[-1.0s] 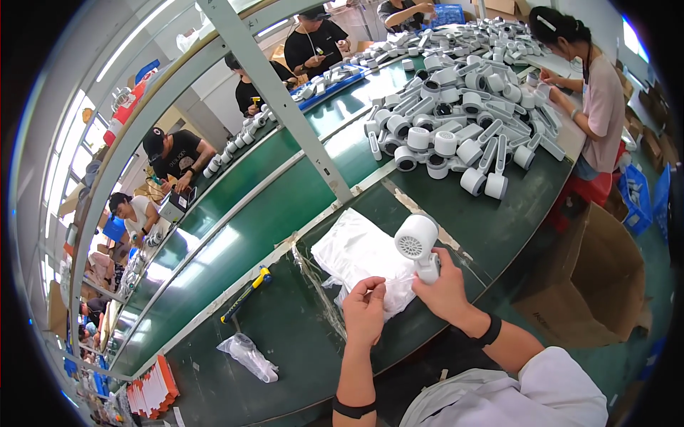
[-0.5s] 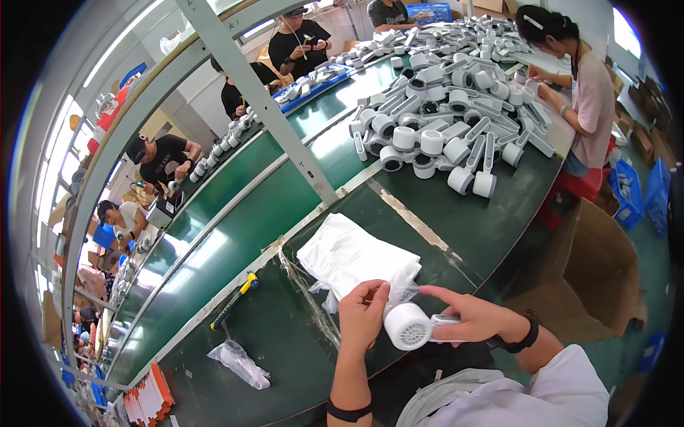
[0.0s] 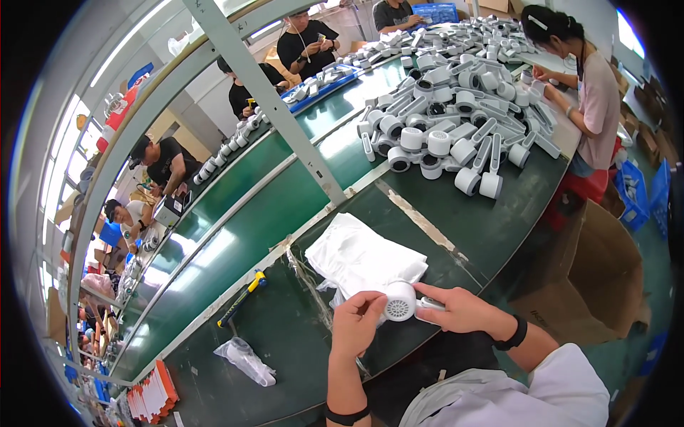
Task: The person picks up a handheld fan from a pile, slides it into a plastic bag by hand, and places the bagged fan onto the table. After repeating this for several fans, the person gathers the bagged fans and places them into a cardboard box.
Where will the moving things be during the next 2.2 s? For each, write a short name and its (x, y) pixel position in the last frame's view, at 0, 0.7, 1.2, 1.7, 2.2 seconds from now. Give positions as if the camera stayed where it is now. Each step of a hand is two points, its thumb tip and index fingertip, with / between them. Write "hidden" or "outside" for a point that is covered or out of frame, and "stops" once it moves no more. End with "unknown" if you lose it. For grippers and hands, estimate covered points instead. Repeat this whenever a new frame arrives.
white handheld fan: (405, 303) (397, 291) (317, 321) (231, 382) (236, 366)
translucent plastic bag: (381, 296) (401, 293) (325, 321) (234, 383) (237, 367)
left hand: (384, 298)/(384, 295) (384, 318)/(380, 310) (321, 329)/(330, 313) (247, 393)/(241, 393) (241, 381)/(230, 382)
right hand: (421, 314)/(415, 285) (408, 297)/(404, 269) (400, 312)/(393, 306) (422, 329)/(416, 325) (467, 268)/(466, 259)

